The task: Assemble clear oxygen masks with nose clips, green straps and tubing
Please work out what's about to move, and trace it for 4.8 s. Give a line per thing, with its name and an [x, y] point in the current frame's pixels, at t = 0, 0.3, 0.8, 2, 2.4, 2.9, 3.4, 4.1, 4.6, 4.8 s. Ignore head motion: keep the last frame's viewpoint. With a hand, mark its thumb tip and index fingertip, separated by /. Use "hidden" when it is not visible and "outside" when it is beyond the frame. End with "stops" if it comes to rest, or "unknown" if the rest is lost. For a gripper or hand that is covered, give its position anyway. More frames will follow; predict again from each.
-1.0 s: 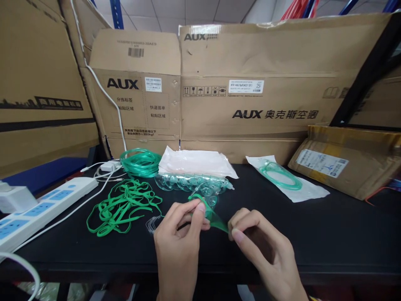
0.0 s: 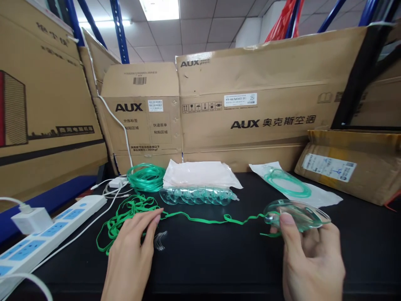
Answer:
clear oxygen mask: [294, 217] [288, 216] [256, 216] [251, 227] [256, 226] [257, 232] [248, 231] [239, 232] [238, 236] [238, 242]
green elastic strap: [210, 221] [212, 222] [215, 221] [240, 235] [235, 235] [228, 262] [223, 266] [224, 269] [222, 273] [225, 276]
left hand: [154, 219]/[159, 212] [168, 215]/[171, 215] [200, 209]/[207, 207] [229, 230]/[235, 233] [220, 228]/[226, 233] [231, 231]/[241, 226] [223, 224]/[229, 227] [220, 225]/[225, 228] [221, 227]/[227, 221] [223, 227]/[229, 223]
right hand: [284, 212]/[295, 209] [280, 214]/[285, 206] [248, 217]/[251, 206] [250, 216]/[247, 226] [259, 215]/[248, 215] [259, 217]/[245, 217] [249, 223]/[239, 219] [232, 240]/[232, 223] [239, 253]/[241, 223] [249, 228]/[240, 227]

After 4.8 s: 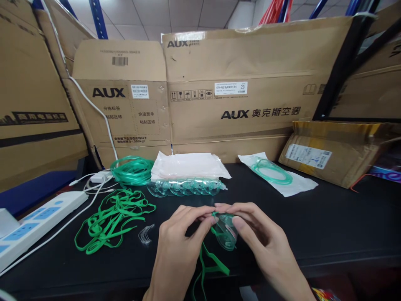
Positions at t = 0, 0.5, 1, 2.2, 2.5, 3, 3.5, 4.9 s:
clear oxygen mask: [224, 230] [224, 235] [223, 237] [212, 216] [211, 216] [211, 206] [228, 211] [218, 220]
green elastic strap: [211, 263] [215, 265] [216, 265] [215, 237] [212, 225] [205, 222] [202, 213] [198, 209]
coil of green tubing: hidden hidden hidden hidden hidden hidden [128, 163] [117, 149]
left hand: [210, 216]/[217, 212] [217, 221]/[223, 219] [215, 225]/[225, 217] [211, 222]/[217, 219] [209, 220]/[215, 217] [206, 219]/[213, 216] [210, 215]/[210, 204] [115, 134]/[110, 134]
right hand: [235, 216]/[227, 215] [224, 219]/[219, 216] [225, 219]/[225, 223] [226, 221]/[227, 227] [235, 213]/[237, 218] [239, 207]/[234, 198] [225, 216]/[222, 197] [215, 226]/[211, 207]

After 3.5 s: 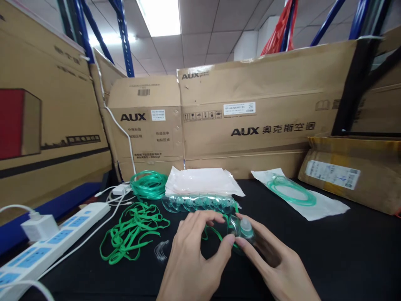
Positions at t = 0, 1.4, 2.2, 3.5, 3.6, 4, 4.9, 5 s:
clear oxygen mask: [241, 232] [231, 241] [272, 256] [242, 257] [235, 258] [251, 231] [246, 250] [246, 251]
green elastic strap: [214, 232] [210, 228] [262, 288] [238, 294] [232, 293] [236, 277] [243, 287] [244, 290]
coil of green tubing: [149, 180] [136, 164] [228, 234] [219, 241] [213, 244] stops
left hand: [222, 234]/[222, 223] [135, 152]/[131, 151] [207, 219]/[205, 216] [203, 255]/[209, 261] [202, 251]/[207, 254] [209, 247]/[217, 250] [210, 240]/[218, 243] [213, 241]/[219, 244]
right hand: [238, 237]/[234, 216] [229, 247]/[223, 226] [276, 251]/[254, 240] [231, 249]/[228, 255] [229, 253]/[223, 255] [243, 238]/[239, 215] [233, 253]/[228, 240] [232, 252]/[226, 237]

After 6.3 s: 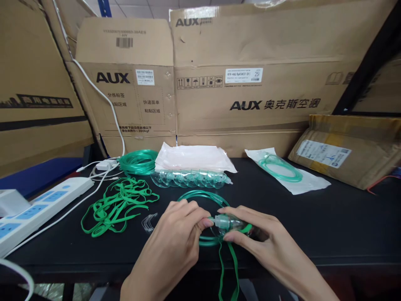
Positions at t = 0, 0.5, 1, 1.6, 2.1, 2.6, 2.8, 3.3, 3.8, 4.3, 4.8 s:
clear oxygen mask: [231, 225] [231, 225] [234, 226] [235, 228] [234, 231] [234, 230] [235, 230] [226, 221] [224, 197] [248, 183] [274, 181]
green elastic strap: [230, 266] [230, 266] [226, 265] [231, 268] [232, 270] [231, 271] [230, 269] [223, 264] [244, 250] [237, 194] [269, 199]
coil of green tubing: [203, 217] [202, 217] [203, 217] [203, 218] [204, 219] [204, 222] [204, 222] [197, 216] [191, 213] [216, 211] [252, 220]
left hand: [198, 218]/[208, 227] [204, 217]/[212, 227] [205, 217]/[211, 224] [204, 219]/[211, 221] [201, 220]/[208, 226] [204, 219]/[212, 228] [205, 218]/[214, 227] [205, 224]/[211, 226] [211, 228]/[206, 235] [245, 238]/[246, 217] [230, 154]/[223, 154]
right hand: [221, 234]/[217, 211] [221, 232]/[218, 212] [222, 231]/[218, 215] [223, 231]/[219, 222] [223, 233]/[218, 222] [225, 236]/[222, 232] [223, 235]/[220, 225] [222, 228]/[215, 205] [230, 205]/[233, 206] [240, 197]/[231, 195] [271, 191]/[256, 189]

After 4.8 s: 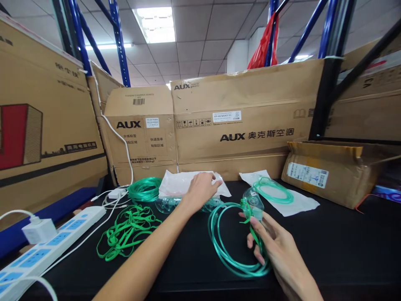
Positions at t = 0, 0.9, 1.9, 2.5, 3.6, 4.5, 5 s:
clear oxygen mask: [252, 204] [247, 202] [238, 201] [223, 210] [229, 206] [225, 209] [229, 205]
green elastic strap: [249, 220] [249, 224] [236, 219] [224, 224] [236, 228] [230, 229] [245, 226]
coil of green tubing: [238, 240] [238, 243] [228, 243] [228, 260] [229, 260] [232, 274] [238, 275]
white and clear packaging pouch: [194, 183] [192, 183] [196, 193] [196, 197] [189, 194] [193, 190] [200, 190]
left hand: [219, 181]/[214, 181] [223, 183]/[218, 177] [213, 197]/[212, 199] [213, 197]/[215, 198] [208, 211]/[216, 208] [218, 210]/[221, 210] [234, 224]/[236, 224]
right hand: [247, 213]/[242, 211] [250, 211]/[239, 212] [236, 217]/[237, 208] [228, 223]/[231, 216] [235, 218]/[233, 214] [233, 222]/[235, 224] [239, 223]/[239, 218]

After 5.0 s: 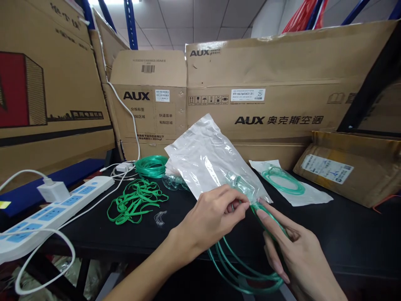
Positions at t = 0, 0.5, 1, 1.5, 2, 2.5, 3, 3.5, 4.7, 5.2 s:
clear oxygen mask: [243, 189] [230, 187] [221, 193] [225, 200] [223, 202] [226, 201] [223, 196] [219, 191] [254, 132] [286, 170]
green elastic strap: [258, 211] [255, 205] [247, 222] [247, 214] [246, 217] [248, 211] [248, 204] [233, 193] [264, 133] [294, 173]
coil of green tubing: [246, 254] [250, 246] [248, 247] [255, 246] [262, 248] [261, 234] [254, 231] [250, 218] [267, 148] [299, 179]
white and clear packaging pouch: [214, 170] [216, 177] [215, 189] [213, 185] [211, 190] [213, 186] [209, 181] [198, 184] [266, 148] [298, 178]
left hand: [250, 208]/[252, 208] [247, 202]/[249, 206] [247, 212]/[244, 209] [230, 234]/[228, 217] [237, 270]/[234, 266] [232, 240]/[241, 245] [222, 219]/[219, 215] [227, 216]/[228, 222] [313, 272]/[293, 252] [270, 266]/[263, 263]
right hand: [256, 207]/[250, 202] [260, 210]/[243, 207] [258, 206]/[257, 225] [259, 206]/[256, 204] [263, 204]/[257, 206] [267, 214]/[264, 204] [255, 223]/[264, 202] [259, 214]/[259, 205] [280, 162]/[277, 158] [315, 176]/[316, 173]

